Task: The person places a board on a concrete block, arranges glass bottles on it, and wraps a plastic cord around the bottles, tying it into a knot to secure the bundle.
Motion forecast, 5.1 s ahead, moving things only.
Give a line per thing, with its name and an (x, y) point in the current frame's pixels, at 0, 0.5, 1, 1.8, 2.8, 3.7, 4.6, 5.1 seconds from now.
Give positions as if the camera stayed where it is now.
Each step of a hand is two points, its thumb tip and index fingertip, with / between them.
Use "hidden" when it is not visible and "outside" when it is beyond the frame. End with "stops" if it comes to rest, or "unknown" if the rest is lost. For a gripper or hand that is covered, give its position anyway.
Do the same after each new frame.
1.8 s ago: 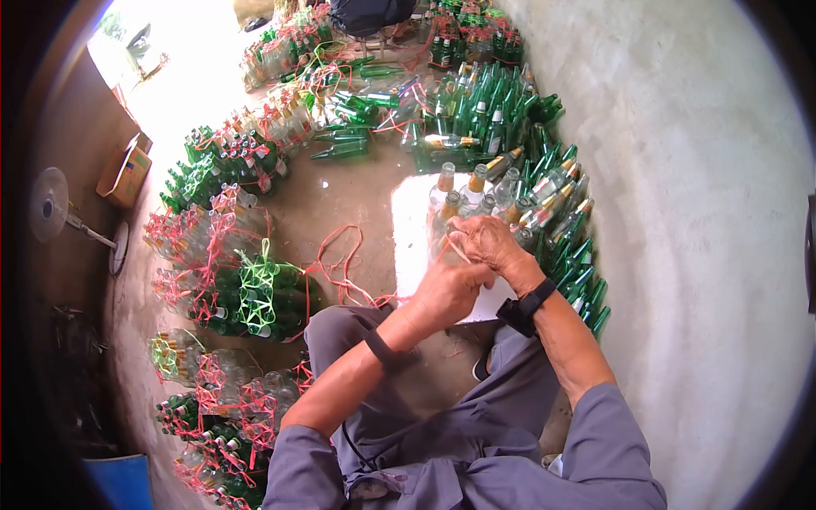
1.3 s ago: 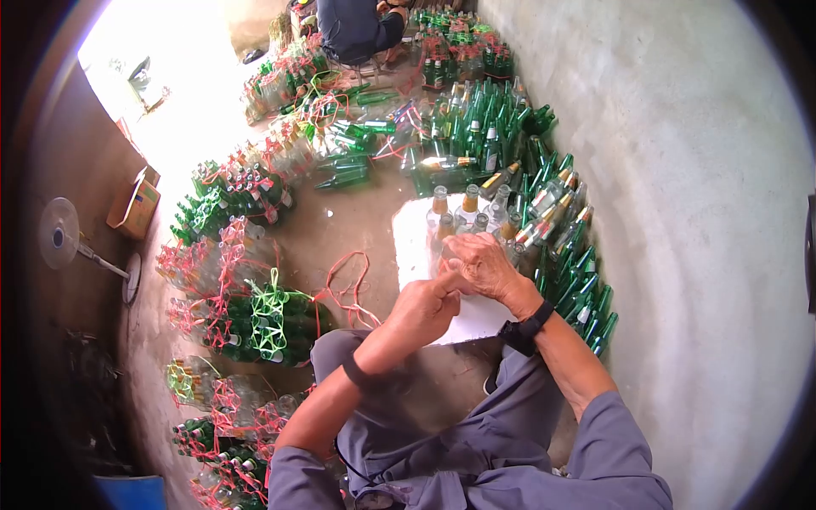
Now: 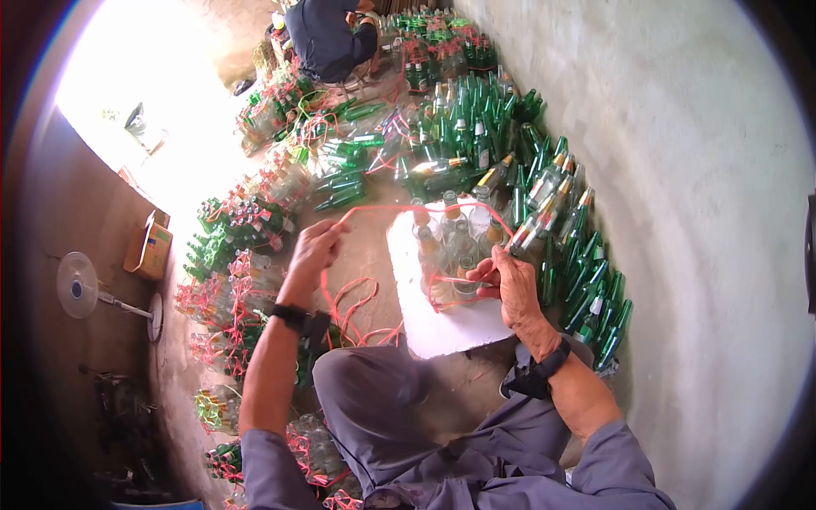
red plastic cord: (414, 208) (471, 182) (462, 193) (429, 285) (435, 277) (438, 277) stops
left hand: (338, 228)/(348, 234) (428, 182)/(426, 180) (404, 219)/(406, 224) (434, 319)/(438, 330) (430, 280)/(425, 277) (428, 264)/(433, 272) stops
right hand: (496, 247)/(480, 266) (514, 243)/(493, 258) (515, 256)/(497, 269) (496, 259)/(469, 285) (438, 317)/(437, 326) (425, 325)/(433, 336) (451, 287)/(460, 286) (449, 265)/(464, 262)

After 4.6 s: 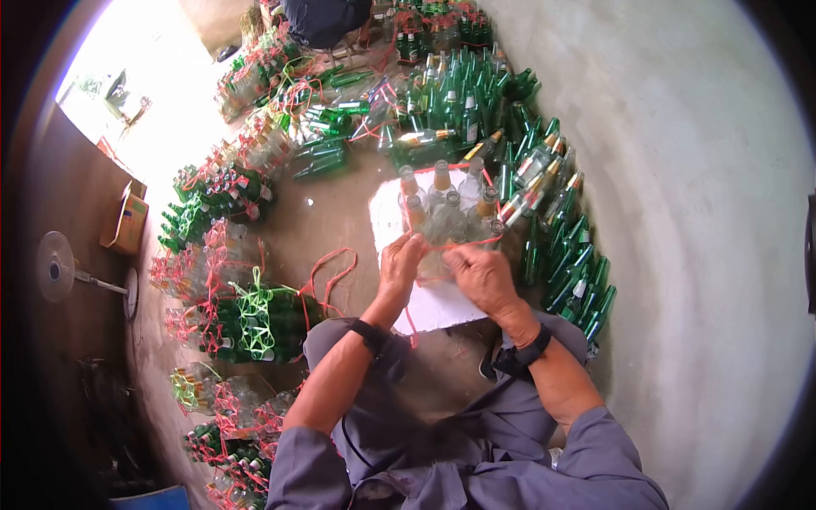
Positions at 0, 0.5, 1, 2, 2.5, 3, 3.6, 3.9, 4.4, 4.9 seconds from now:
red plastic cord: (433, 249) (430, 243) (432, 249) (430, 252) (417, 232) stops
left hand: (417, 237)/(424, 252) (417, 234)/(423, 249) (417, 233)/(424, 249) (420, 235)/(427, 236) stops
right hand: (442, 261)/(450, 260) (439, 237)/(453, 235) (444, 241)/(456, 248) (443, 237)/(463, 232) (433, 169)/(448, 158) (437, 175)/(446, 172) (436, 167)/(445, 163) (432, 166)/(446, 162) (434, 208)/(463, 204) (449, 202)/(457, 191)

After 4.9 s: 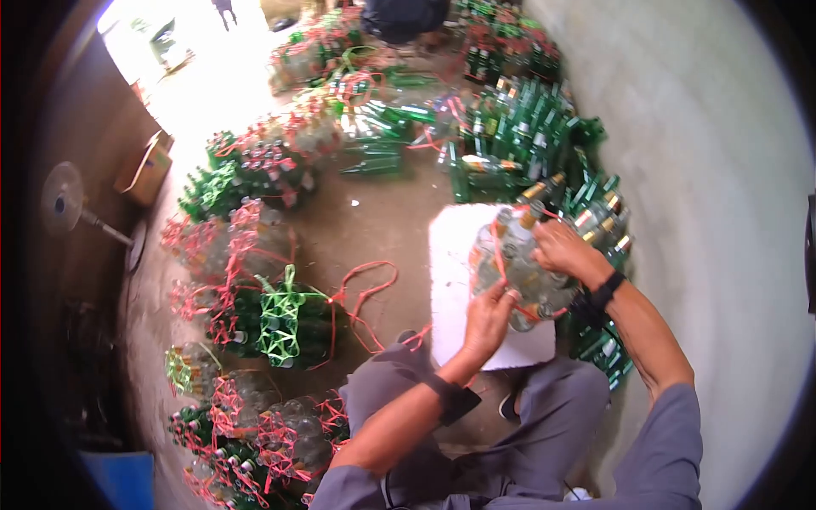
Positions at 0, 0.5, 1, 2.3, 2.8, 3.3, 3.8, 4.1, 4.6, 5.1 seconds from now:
clear glass bottle with gold neck and red label: (590, 255) (590, 255) (590, 255) (590, 255) (590, 255) (579, 244) (580, 248) (575, 267) (611, 277) (691, 282)
right hand: (535, 254)/(545, 245) (533, 249)/(543, 241) (532, 255)/(543, 245) (559, 406)/(560, 408) (595, 264)/(597, 260) (590, 240)/(597, 228) (588, 250)/(588, 248) (565, 278)/(570, 277) (623, 272)/(631, 278) (730, 251)/(728, 260)

